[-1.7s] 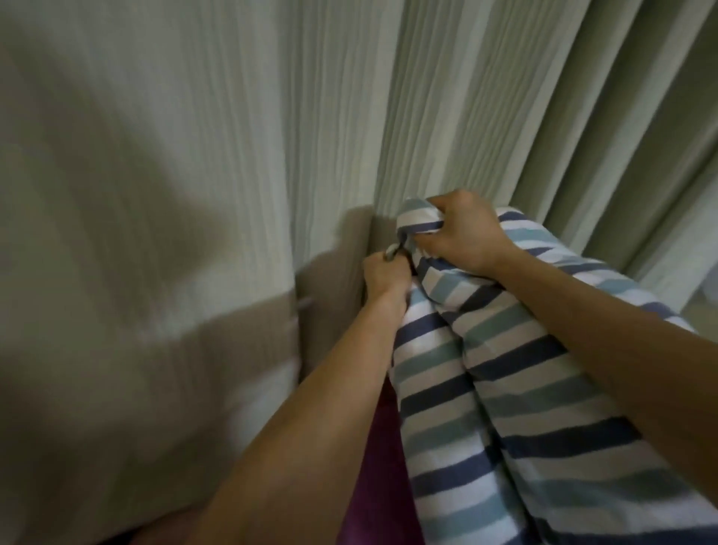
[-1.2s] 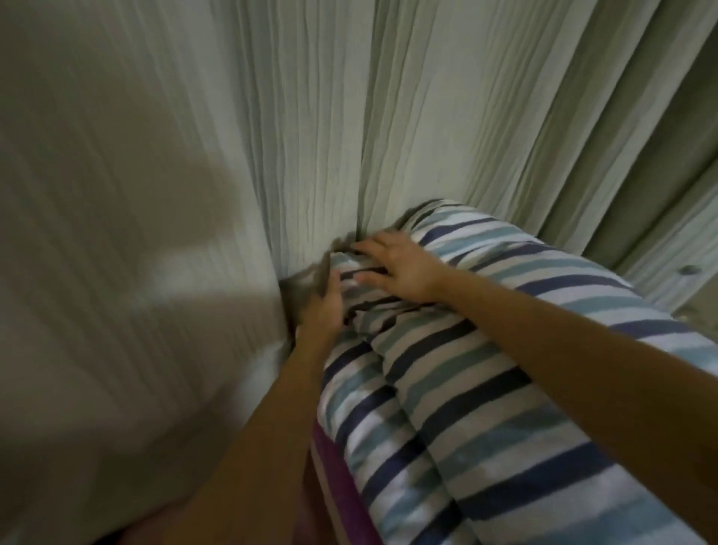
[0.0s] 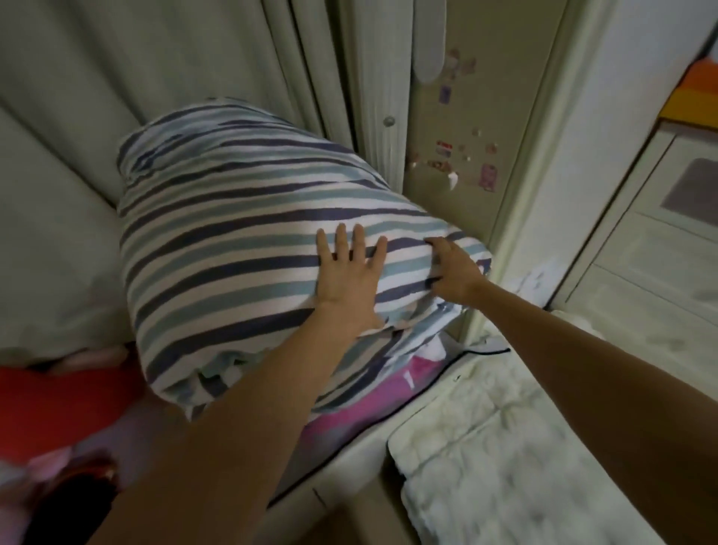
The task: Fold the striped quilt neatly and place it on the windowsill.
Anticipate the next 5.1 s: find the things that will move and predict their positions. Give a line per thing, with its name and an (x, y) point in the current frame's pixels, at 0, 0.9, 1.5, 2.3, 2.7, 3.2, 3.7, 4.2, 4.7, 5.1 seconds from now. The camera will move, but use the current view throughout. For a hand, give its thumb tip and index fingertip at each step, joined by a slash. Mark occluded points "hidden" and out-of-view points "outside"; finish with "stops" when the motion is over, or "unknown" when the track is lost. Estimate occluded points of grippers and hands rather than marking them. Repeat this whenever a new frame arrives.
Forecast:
blue and white striped quilt: (280, 253) (283, 279) (303, 247) (273, 245) (290, 253) (288, 228) (280, 249) (298, 270) stops
left hand: (389, 316)/(381, 233) (396, 222)/(372, 225) (247, 101)/(226, 86) (198, 82)/(202, 91) (206, 119)/(189, 111) (146, 154)/(127, 170) (201, 114)/(187, 102) (220, 149)/(201, 143) (220, 172)/(187, 168) (228, 216)/(189, 203)
right hand: (426, 285)/(429, 240) (434, 253)/(430, 247) (304, 125)/(297, 108) (241, 104)/(253, 110) (252, 102)/(253, 101) (132, 115)/(135, 120) (198, 110)/(205, 105) (251, 139)/(250, 129) (300, 154)/(307, 144) (330, 197)/(342, 181)

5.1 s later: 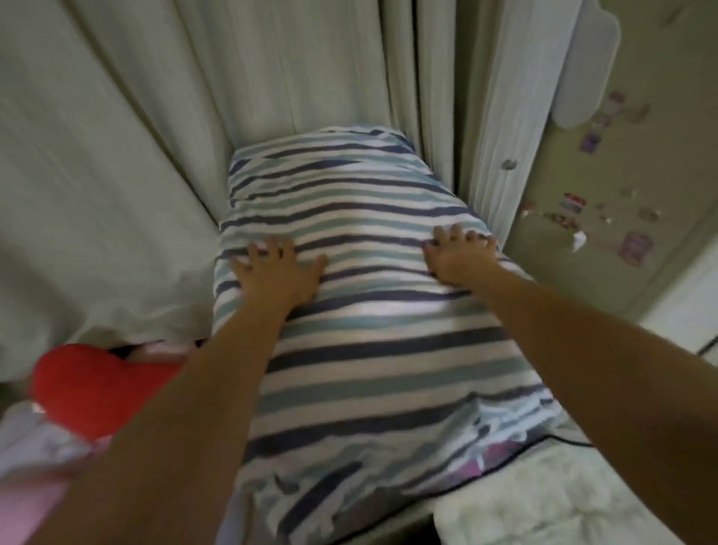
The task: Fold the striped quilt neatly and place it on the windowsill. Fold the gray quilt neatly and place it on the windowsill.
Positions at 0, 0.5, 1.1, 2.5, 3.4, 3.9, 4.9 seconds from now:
left hand: (321, 253)/(283, 232) (319, 328)/(284, 293) outside unknown
right hand: (429, 244)/(443, 226) (429, 309)/(445, 278) outside/(206, 523) unknown

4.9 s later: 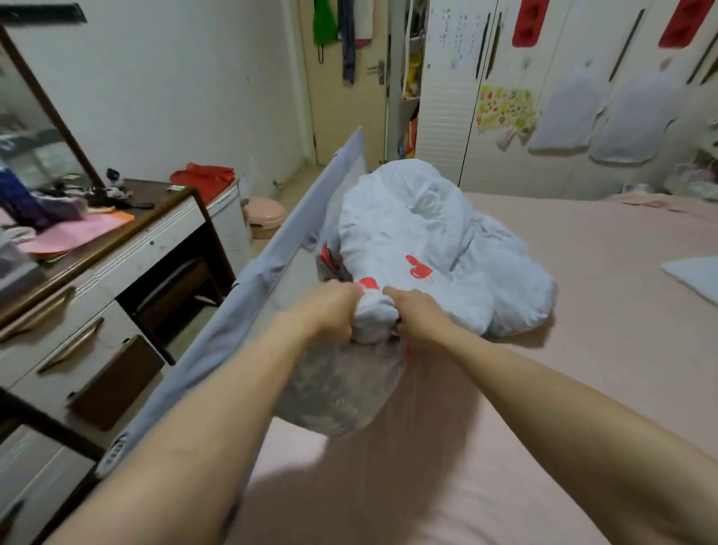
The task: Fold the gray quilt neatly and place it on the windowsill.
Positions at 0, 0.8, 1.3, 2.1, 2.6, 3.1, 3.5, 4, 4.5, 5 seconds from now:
gray quilt with red heart prints: (415, 270) (395, 285) (395, 285) (421, 278) (449, 296) (437, 294) (440, 310) (450, 312) (468, 318) (480, 350)
left hand: (348, 327)/(357, 306) (452, 320)/(449, 301) (499, 318)/(491, 295) (526, 288)/(498, 299) (592, 250)/(589, 262) (547, 302)/(516, 315) (563, 338)/(558, 339) (604, 293)/(614, 295) (658, 379)/(667, 391) (656, 413)/(670, 425)
right hand: (391, 320)/(381, 296) (492, 325)/(492, 326) (528, 294)/(549, 299) (528, 323)/(542, 319) unknown

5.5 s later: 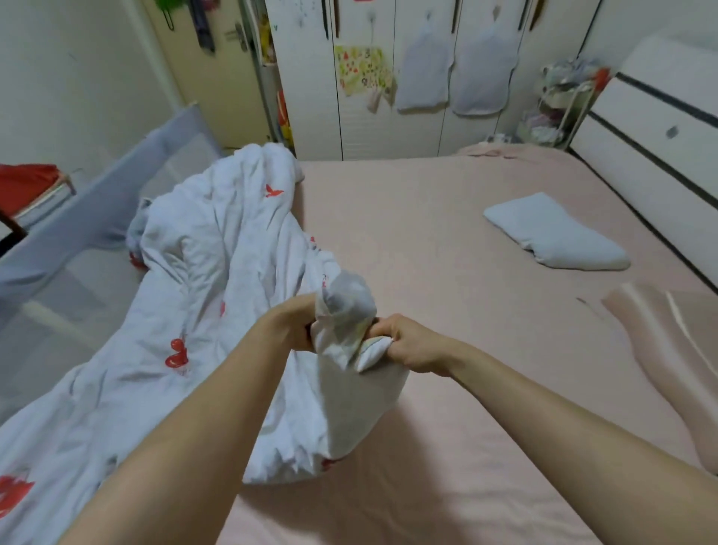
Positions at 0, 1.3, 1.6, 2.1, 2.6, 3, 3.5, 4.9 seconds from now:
gray quilt with red heart prints: (224, 315) (672, 255) outside outside outside (631, 308) (631, 308) (531, 277)
left hand: (348, 306)/(349, 318) outside outside outside outside (706, 293)/(688, 290) (585, 265)/(580, 271) (557, 246)/(550, 253)
right hand: (385, 354)/(356, 357) outside outside outside outside outside (590, 284)/(606, 272) (572, 242)/(566, 253)

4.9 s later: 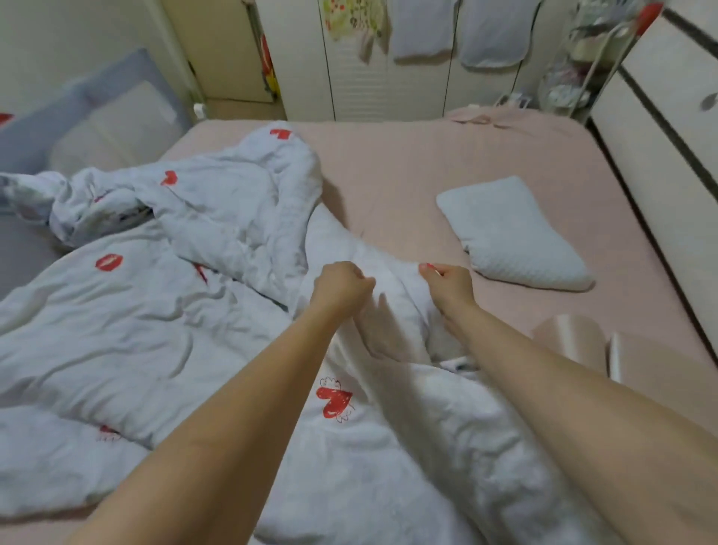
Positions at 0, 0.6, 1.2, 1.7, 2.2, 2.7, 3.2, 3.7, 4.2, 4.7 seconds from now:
gray quilt with red heart prints: (247, 331) (216, 338) (163, 318) (161, 319) (137, 322) (144, 354) (156, 376) (148, 368) (110, 387) (218, 386)
left hand: (369, 275)/(363, 283) (375, 265)/(372, 273) (318, 290)/(307, 314) (300, 260)/(289, 273) (312, 294)/(300, 311) (297, 283)/(299, 290) (319, 372)/(325, 363) (297, 397)/(300, 387) (259, 324)/(264, 264) (325, 366)/(318, 360)
right hand: (421, 266)/(418, 279) (425, 233)/(418, 279) (368, 191)/(365, 195) (332, 234)/(322, 267) (372, 252)/(361, 248) (265, 315)/(277, 282) (363, 309)/(382, 328) (389, 330)/(391, 324) (306, 347)/(274, 340) outside/(377, 448)

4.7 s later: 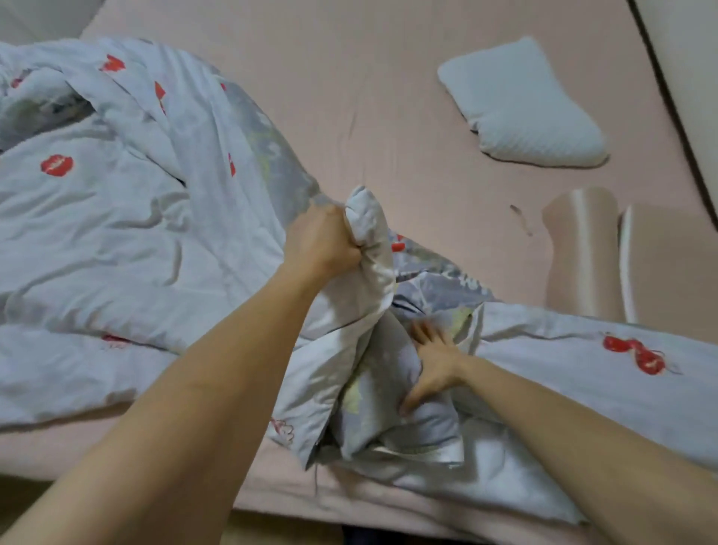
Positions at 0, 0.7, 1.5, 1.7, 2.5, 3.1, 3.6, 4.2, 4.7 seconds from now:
gray quilt with red heart prints: (230, 275) (417, 225) (569, 161) (538, 180) (529, 155) (575, 214) outside (635, 269) (635, 269)
left hand: (347, 244)/(340, 237) (491, 87)/(491, 87) outside (618, 75)/(638, 64) (665, 75)/(620, 44) outside/(706, 289) outside outside (545, 216)/(557, 173)
right hand: (397, 407)/(399, 328) (605, 137)/(596, 141) (657, 133)/(646, 153) (650, 111)/(596, 140) (663, 85)/(653, 97) (696, 291)/outside outside outside (568, 181)/(581, 192)

